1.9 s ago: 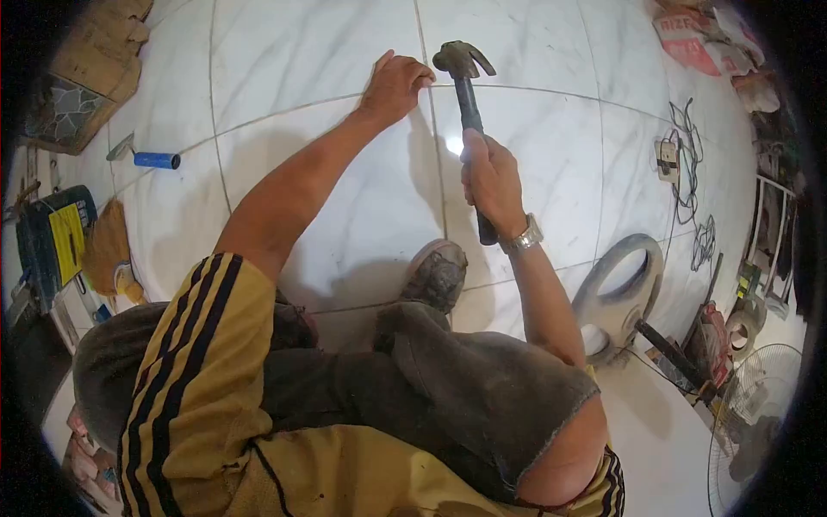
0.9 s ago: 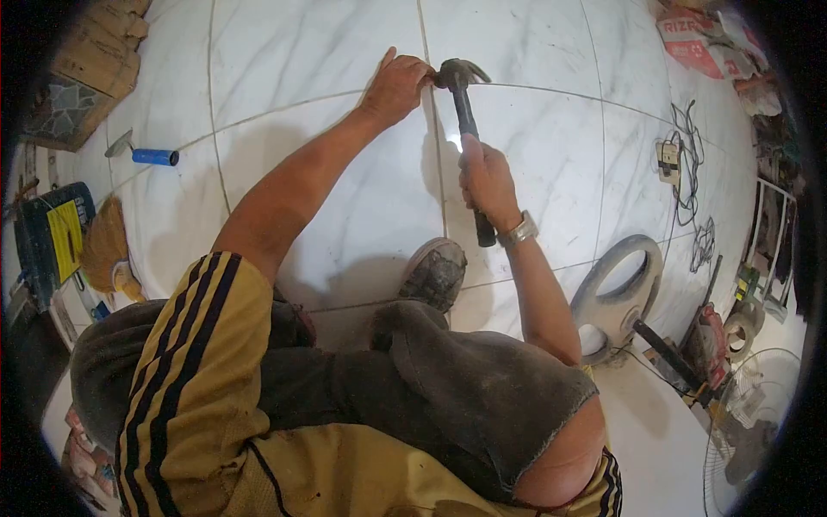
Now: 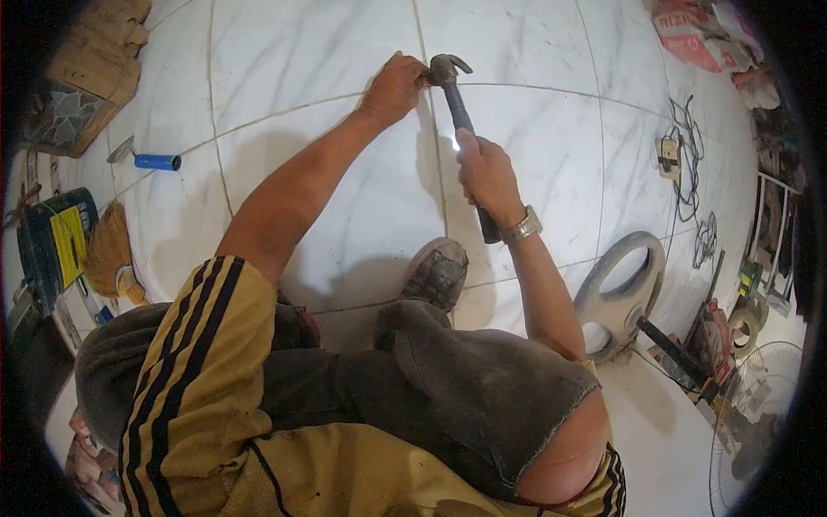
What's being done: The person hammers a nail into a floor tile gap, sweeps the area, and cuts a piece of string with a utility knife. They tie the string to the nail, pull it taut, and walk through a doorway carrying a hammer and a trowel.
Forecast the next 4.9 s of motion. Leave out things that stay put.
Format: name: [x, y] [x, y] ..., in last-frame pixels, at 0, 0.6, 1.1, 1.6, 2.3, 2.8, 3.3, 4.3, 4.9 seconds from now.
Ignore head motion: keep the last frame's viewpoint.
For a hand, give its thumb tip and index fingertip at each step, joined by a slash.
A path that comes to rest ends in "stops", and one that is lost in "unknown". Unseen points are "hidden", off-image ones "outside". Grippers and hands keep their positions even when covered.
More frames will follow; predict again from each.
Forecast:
left hand: [426, 76]/[424, 75] [426, 78]/[428, 76] [426, 81]/[428, 75] [424, 82]/[430, 77] [430, 86]/[427, 81] [409, 80]/[424, 69] [383, 62]/[402, 43] [399, 78]/[415, 58] [400, 78]/[415, 56]
right hand: [463, 131]/[463, 166] [477, 132]/[468, 164] [467, 139]/[465, 170] [475, 138]/[468, 170] [475, 145]/[470, 169] [473, 149]/[470, 172] [454, 147]/[460, 164] [462, 151]/[459, 174] [462, 144]/[452, 171]

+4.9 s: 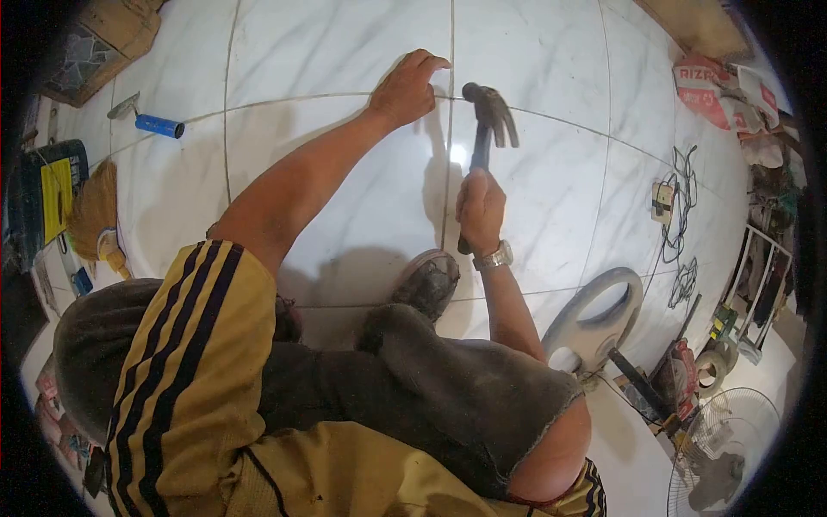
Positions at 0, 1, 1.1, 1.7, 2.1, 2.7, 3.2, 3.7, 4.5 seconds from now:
claw hammer: [481, 155] [500, 174] [491, 168] [496, 163] [490, 159] [549, 177] [586, 218] [585, 224] [583, 232]
straw broom: [99, 226] [99, 226] [99, 226] [99, 226] [99, 226] [99, 226] [94, 241] [103, 231] [121, 201]
flat wooden string spool: hidden hidden hidden hidden hidden hidden [76, 274] [76, 274] [91, 263]
small dark rectangular packet: hidden hidden hidden hidden hidden hidden hidden [66, 254] [76, 235]
left hand: [426, 86]/[445, 67] [396, 89]/[440, 92] [396, 94]/[437, 97] [207, 85]/[209, 84] [133, 38]/[136, 35] [105, 118]/[102, 125] [127, 248]/[116, 245] [140, 287]/[127, 279] [93, 235]/[81, 229]
right hand: [476, 165]/[461, 188] [496, 182]/[482, 206] [486, 179]/[476, 201] [492, 169]/[476, 193] [492, 157]/[469, 173] [536, 188]/[540, 193] [565, 196]/[568, 212] [510, 163]/[521, 178] [379, 149]/[401, 160]

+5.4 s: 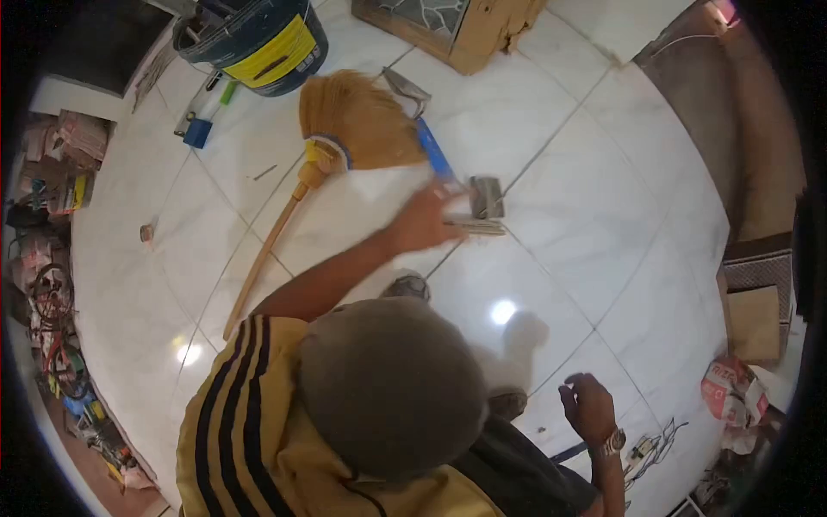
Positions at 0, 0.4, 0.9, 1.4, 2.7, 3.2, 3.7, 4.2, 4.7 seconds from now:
flat wooden string spool: [476, 227] [464, 231] [464, 231] [464, 231] [611, 318] [606, 314] [613, 308] [632, 325] [616, 317]
long steel nail: [264, 172] [338, 165] [434, 164] [513, 170] [521, 133] stops
left hand: [454, 221]/[467, 194] [374, 132]/[367, 117] [485, 120]/[481, 108] [492, 158]/[485, 147] [619, 354]/[638, 310] [626, 351]/[630, 315] [636, 336]/[650, 302] [666, 351]/[664, 314] [645, 347]/[650, 317]
right hand: [563, 394]/[569, 387] [529, 411]/[534, 403] [529, 384]/[533, 381] [548, 401]/[555, 398] [645, 339]/[640, 328] [657, 337]/[649, 328] [661, 337]/[654, 334] [669, 333]/[661, 332] [656, 333]/[663, 329]

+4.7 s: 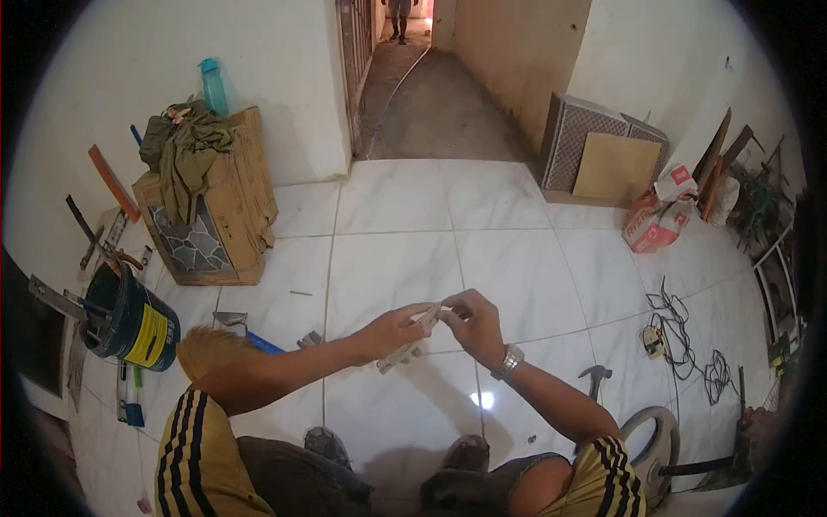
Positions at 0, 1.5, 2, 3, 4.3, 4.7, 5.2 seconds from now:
flat wooden string spool: [411, 336] [401, 307] [408, 314] [412, 318] [285, 244] [308, 327] [357, 412]
left hand: [431, 330]/[434, 309] [413, 299]/[417, 276] [421, 303]/[425, 282] [406, 335]/[419, 309] [273, 224]/[284, 221] [319, 314]/[327, 302] [371, 376]/[369, 374]
right hand: [443, 312]/[447, 304] [461, 311]/[452, 313] [436, 289]/[440, 288] [440, 301]/[443, 309] [532, 323]/[530, 323] [612, 313]/[609, 321] [580, 279]/[578, 290]

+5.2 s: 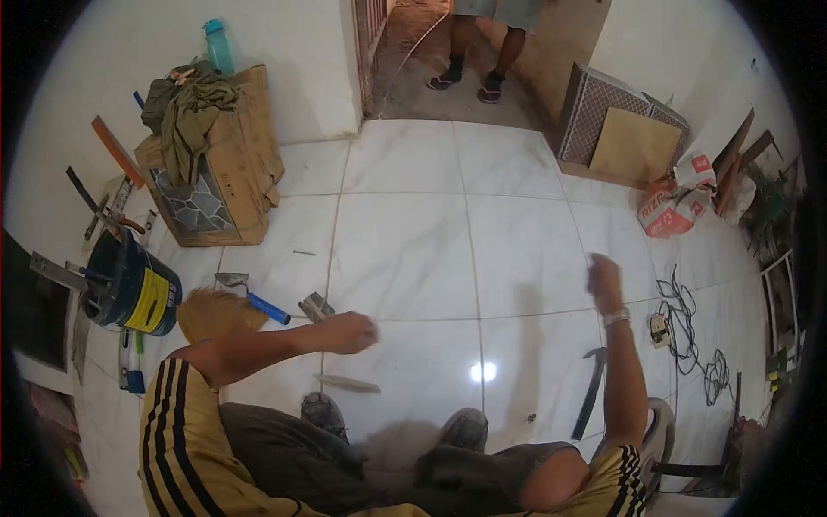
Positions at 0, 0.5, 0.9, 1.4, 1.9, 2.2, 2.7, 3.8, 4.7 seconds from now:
thin nylon string: hidden [449, 276] [450, 290] [443, 293] [435, 306] [440, 315] [431, 302] [431, 287] hidden
left hand: [372, 342]/[370, 339] [439, 281]/[446, 261] [435, 294]/[434, 292] [436, 284]/[431, 299] [425, 303]/[422, 310] [439, 321]/[437, 322] [419, 299]/[426, 309] [418, 283]/[423, 291] [383, 277]/[378, 285]
right hand: [595, 256]/[592, 266] [456, 300]/[456, 299] [464, 296]/[464, 292] [456, 294]/[453, 293] [444, 307]/[446, 307] [438, 319]/[443, 317] [443, 310]/[445, 306] [439, 289]/[441, 284] [436, 305]/[435, 302]

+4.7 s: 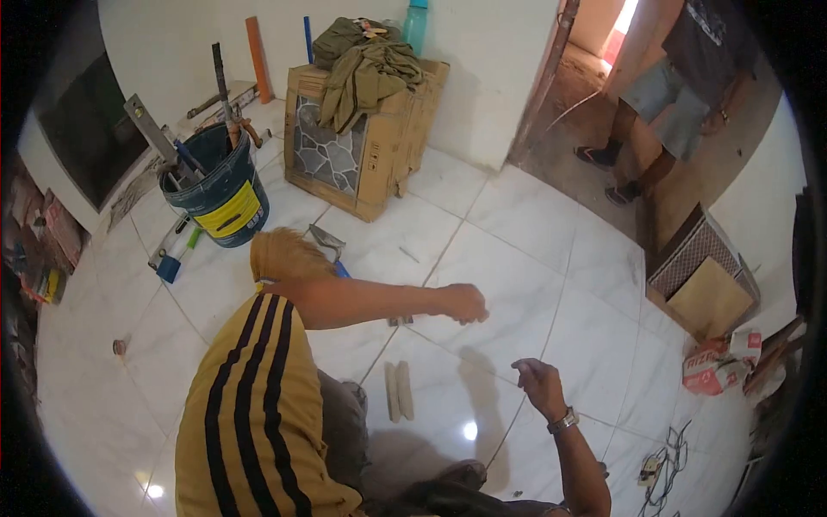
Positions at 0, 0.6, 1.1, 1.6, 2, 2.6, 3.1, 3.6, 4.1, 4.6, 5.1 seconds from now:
thin nylon string: hidden hidden hidden hidden hidden hidden hidden [517, 315] [520, 287] [525, 320] [535, 300]
black and orange utility knife: hidden hidden [375, 32] [400, 29] [448, 26] [508, 282] [538, 297] [537, 311] [555, 311] [557, 294] [574, 295]
left hand: [489, 321]/[478, 324] [451, 287]/[450, 287] [365, 28]/[364, 22] [373, 15]/[363, 8] [448, 45]/[447, 31] [476, 324]/[491, 333] [525, 300]/[531, 289] [522, 303]/[518, 305] [511, 254]/[507, 254] [524, 306]/[526, 302] [526, 286]/[527, 289]
right hand: [520, 367]/[518, 364] [467, 321]/[467, 324] [523, 423]/[526, 427] [507, 409]/[513, 409] [493, 340]/[488, 342] [514, 280]/[494, 290] [551, 289]/[529, 292] [550, 305]/[529, 307] [545, 316]/[541, 314] [535, 312]/[544, 300] [545, 298]/[554, 302]

